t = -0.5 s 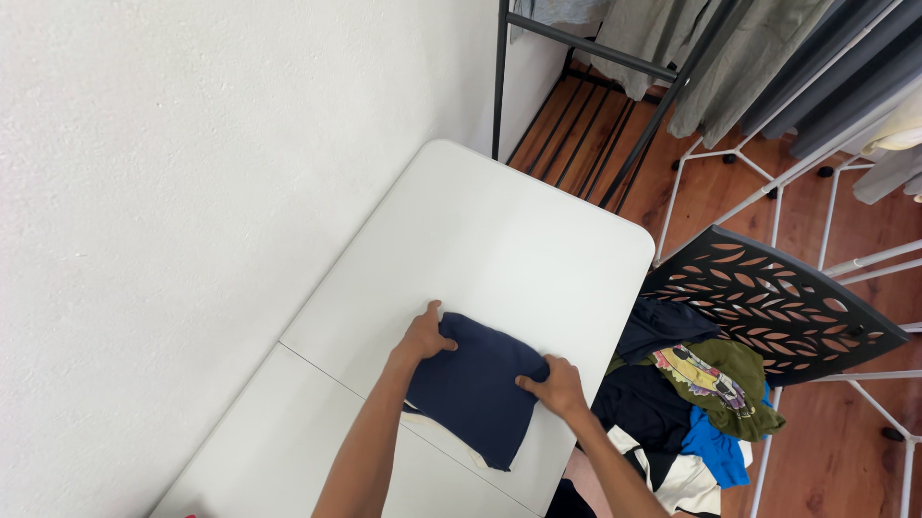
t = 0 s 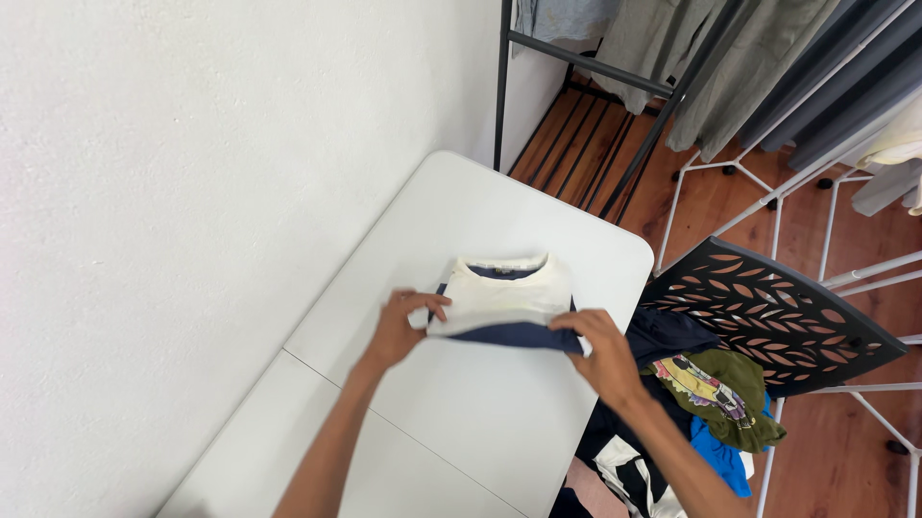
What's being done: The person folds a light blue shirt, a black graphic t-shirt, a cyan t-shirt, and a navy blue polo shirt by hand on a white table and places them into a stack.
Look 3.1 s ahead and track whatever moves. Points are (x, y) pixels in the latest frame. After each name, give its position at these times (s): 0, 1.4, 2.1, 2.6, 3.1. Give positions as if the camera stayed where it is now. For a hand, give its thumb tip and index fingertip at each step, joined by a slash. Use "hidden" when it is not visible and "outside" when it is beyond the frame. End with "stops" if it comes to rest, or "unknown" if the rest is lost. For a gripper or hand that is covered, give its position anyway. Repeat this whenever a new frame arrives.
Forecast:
folded white, gray and navy shirt: (503, 305) outside outside outside hidden
left hand: (429, 336)/(436, 317) outside outside outside (601, 428)/(606, 415)
right hand: (565, 357)/(555, 329) (390, 510)/(380, 466) outside outside (672, 434)/(662, 407)

